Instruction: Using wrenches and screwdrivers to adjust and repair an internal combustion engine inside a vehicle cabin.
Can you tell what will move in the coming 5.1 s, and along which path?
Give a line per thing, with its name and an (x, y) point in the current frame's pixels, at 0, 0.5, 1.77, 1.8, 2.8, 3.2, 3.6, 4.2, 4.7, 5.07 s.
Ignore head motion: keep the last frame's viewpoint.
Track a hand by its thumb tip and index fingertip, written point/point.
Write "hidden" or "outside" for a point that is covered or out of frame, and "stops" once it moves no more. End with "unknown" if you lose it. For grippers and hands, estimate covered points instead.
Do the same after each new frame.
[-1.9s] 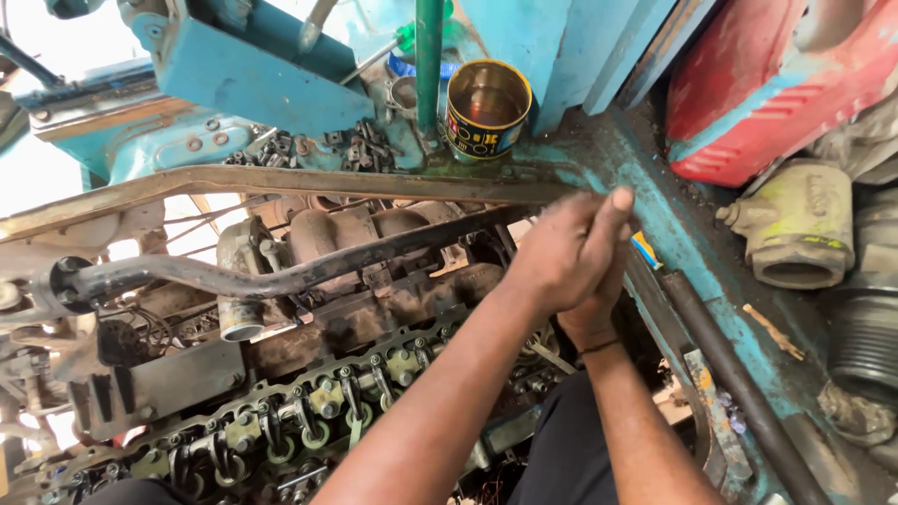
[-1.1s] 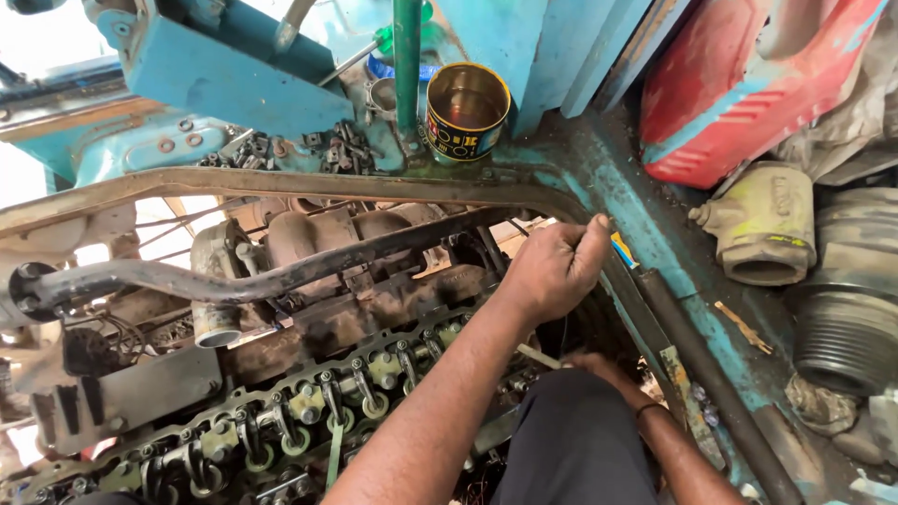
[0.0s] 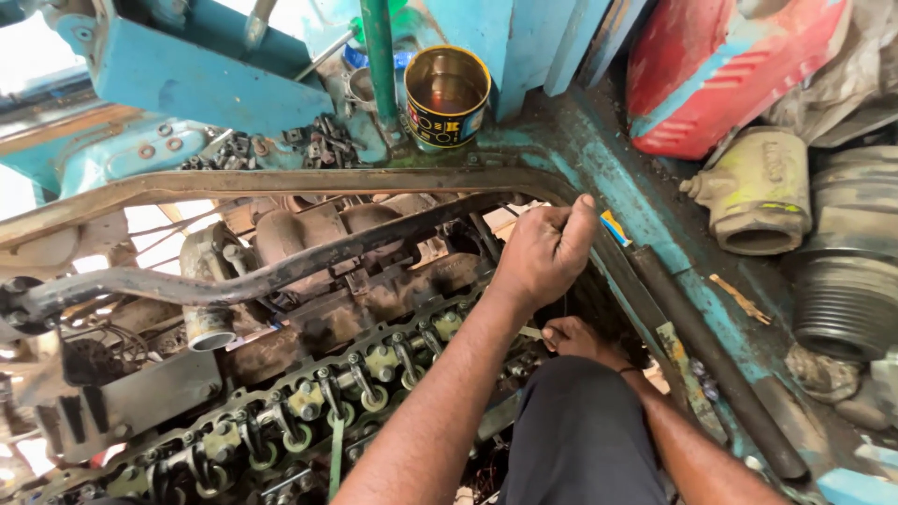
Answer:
steel ring wrench: hidden hidden hidden hidden hidden hidden (489, 314) (490, 310) (469, 306) (456, 311)
left hand: (593, 201)/(575, 246) (597, 200)/(585, 246) (597, 206)/(582, 246) (597, 207)/(582, 245) (553, 192)/(578, 222) (524, 236)/(524, 226) (469, 353)/(464, 339) (476, 332)/(461, 345) (437, 333)/(433, 330) (414, 320)/(424, 309)
right hand: (541, 330)/(557, 344) (528, 325)/(536, 334) (528, 324)/(539, 341) (530, 325)/(541, 341) (546, 303)/(545, 313) (559, 182)/(534, 224) (571, 177)/(549, 227) (572, 172)/(554, 223) (558, 179)/(542, 229) (529, 186)/(518, 234)

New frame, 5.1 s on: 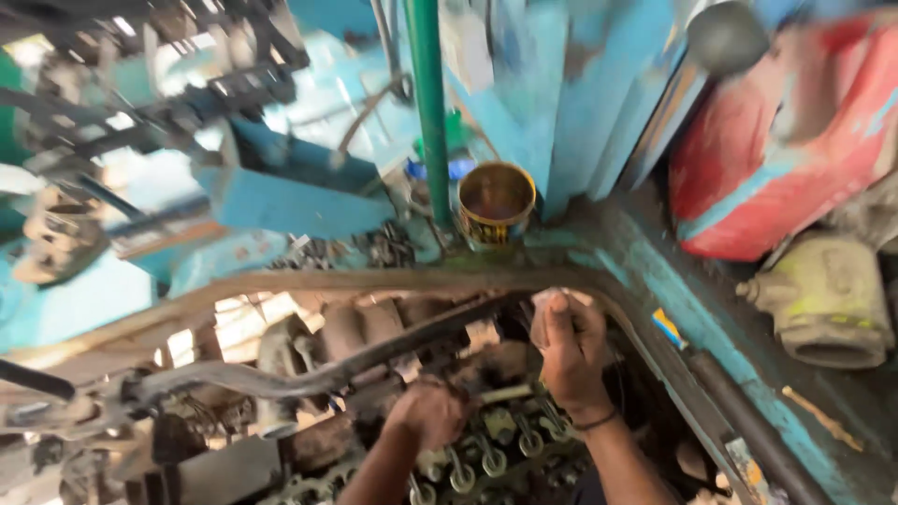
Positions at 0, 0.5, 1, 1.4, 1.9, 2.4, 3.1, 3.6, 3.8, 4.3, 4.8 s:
green-handled screwdriver with yellow shaft: (557, 377) (551, 397) (569, 443) (574, 494) (576, 499) (579, 468) hidden hidden hidden (553, 391) (553, 391)
steel ring wrench: (500, 396) (521, 419) (502, 416) (510, 419) (514, 404) (512, 388) (493, 378) (476, 373) hidden hidden hidden
left hand: (457, 404)/(468, 391) (497, 443)/(486, 457) (486, 451)/(473, 448) (484, 442)/(480, 449) (477, 420)/(464, 422) (479, 384)/(473, 375) (460, 358)/(457, 350) (466, 351)/(461, 345) (473, 371)/(486, 354) (471, 372)/(463, 362) (465, 388)/(451, 393)
right hand: (560, 297)/(553, 338) (575, 314)/(568, 353) (622, 381)/(616, 428) (694, 455)/(654, 485) (706, 478)/(654, 493) (714, 453)/(661, 469) (528, 348)/(515, 339) (497, 374)/(506, 369) (479, 375)/(485, 368) (474, 377)/(478, 371) (483, 390)/(485, 382)

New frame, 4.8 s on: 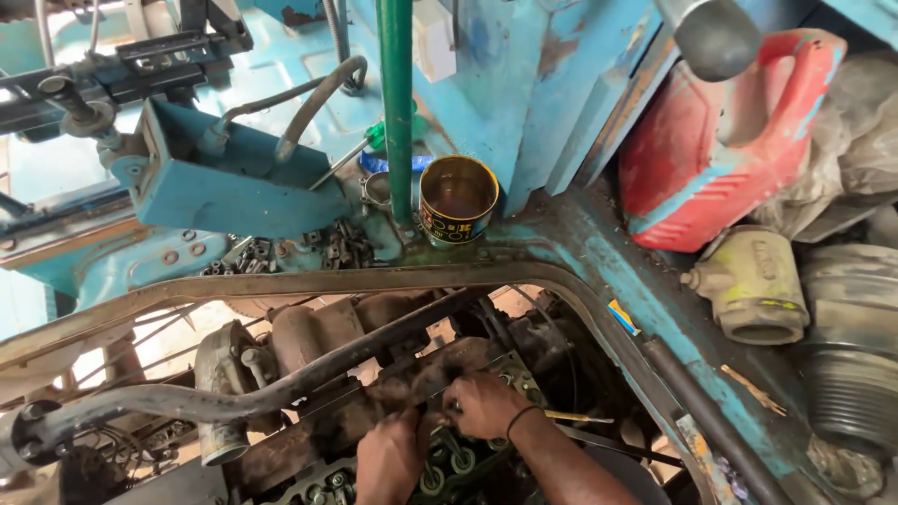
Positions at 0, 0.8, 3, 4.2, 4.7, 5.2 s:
green-handled screwdriver with yellow shaft: (558, 415) (558, 415) outside outside outside outside
steel ring wrench: hidden (483, 399) outside outside outside outside
left hand: (430, 418)/(415, 425) (422, 413)/(402, 382) outside outside outside outside
right hand: (449, 418)/(449, 409) (446, 450)/(439, 444) outside (586, 443)/(587, 447) (543, 401)/(538, 405) outside

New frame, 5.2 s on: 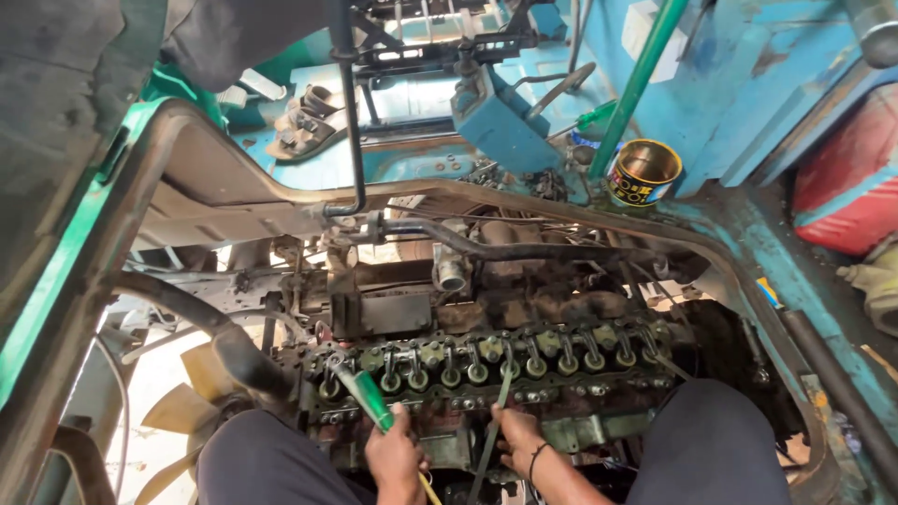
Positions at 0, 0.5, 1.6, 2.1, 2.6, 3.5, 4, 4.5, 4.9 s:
green-handled screwdriver with yellow shaft: (384, 421) (356, 441) (299, 441) (298, 448) (302, 438) (296, 448) (287, 453) (320, 438) (325, 417)
steel ring wrench: (354, 389) (297, 408) (266, 386) (257, 389) (261, 379) (246, 391) (230, 407) (282, 352) (289, 338)
long steel feeler gauge strip: (494, 428) (510, 441) (503, 422) (432, 460) (431, 453) (412, 464) (372, 449) (390, 450) (399, 436)
left hand: (401, 402)/(405, 421) (334, 405)/(352, 425) (281, 402)/(303, 413) (277, 405)/(300, 411) (283, 396)/(304, 404) (276, 404)/(297, 409) (256, 418)/(279, 420) (318, 385)/(341, 389) (327, 372)/(350, 388)
right hand: (495, 408)/(494, 420) (513, 399)/(502, 413) (505, 413)/(487, 436) (438, 419)/(430, 408) (434, 419)/(427, 407) (405, 421)/(396, 425) (345, 427)/(343, 440) (372, 430)/(369, 437) (421, 444)/(418, 452)

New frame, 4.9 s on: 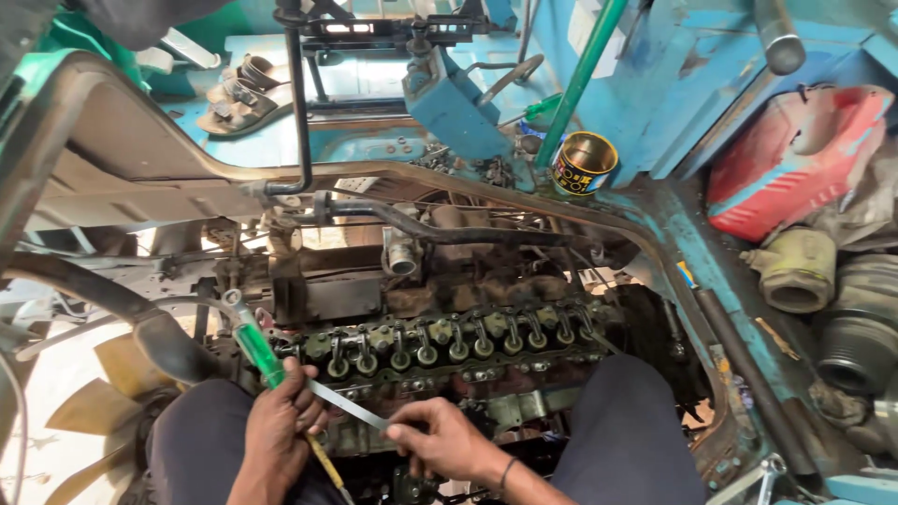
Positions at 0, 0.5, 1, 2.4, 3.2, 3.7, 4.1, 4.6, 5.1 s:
green-handled screwdriver with yellow shaft: (290, 404) (326, 402) (295, 404) stops
steel ring wrench: (248, 323) (310, 310) (262, 324) (268, 322) (270, 320) (272, 320) (271, 319) (270, 319) (260, 327)
long steel feeler gauge strip: (370, 418) (394, 425) (521, 385) (517, 395) (515, 397) (502, 398) (483, 415) stops
left hand: (291, 357)/(316, 373) (335, 362)/(352, 379) (298, 354)/(326, 354) (302, 351)/(329, 351) (304, 350)/(332, 350) (304, 348)/(333, 347) (305, 348)/(333, 347) (304, 347)/(334, 347) (294, 350)/(327, 350)
right hand: (392, 425)/(389, 433) (411, 441)/(399, 432) (527, 357)/(520, 353) (527, 371)/(531, 362) (528, 368)/(535, 359) (508, 369)/(509, 356) (485, 382)/(490, 368) stops

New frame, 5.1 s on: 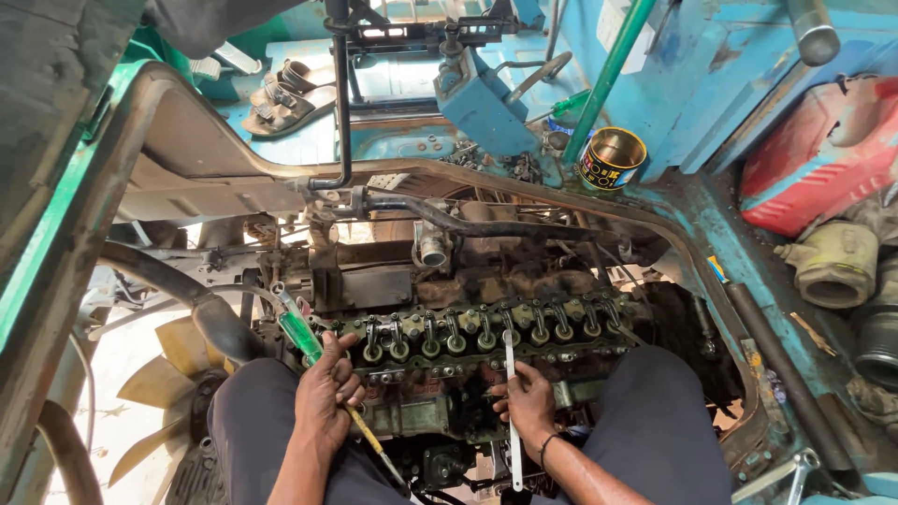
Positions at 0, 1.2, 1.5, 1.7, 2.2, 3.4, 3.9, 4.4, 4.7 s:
green-handled screwdriver with yellow shaft: (333, 384) (327, 381) (329, 385) (329, 385) (329, 384) (384, 369) (335, 345) (346, 346) (316, 354)
steel ring wrench: (296, 313) (287, 322) (286, 324) (286, 323) (287, 321) (373, 296) (328, 304) (337, 300) (303, 308)
long steel feeler gauge strip: (512, 410) (511, 411) (496, 419) (496, 419) (497, 417) (433, 409) (354, 327) (366, 336) (336, 342)
long steel feeler gauge strip: (631, 335) (631, 335) (631, 335) (631, 335) (631, 335) hidden (633, 329) (629, 331) (637, 355)
left hand: (327, 335)/(357, 337) (312, 335)/(347, 336) (312, 336)/(347, 337) (312, 336)/(348, 337) (313, 337)/(349, 337) (396, 329)/(410, 344) (365, 343)/(381, 346) (364, 342)/(378, 362) (336, 350)/(349, 369)
right hand: (512, 376)/(516, 363) (504, 378)/(503, 364) (487, 388)/(486, 375) (485, 389)/(485, 375) (489, 384)/(487, 371) (411, 375)/(408, 379) (644, 338)/(648, 349) (633, 345)/(634, 366) (642, 366)/(639, 366)

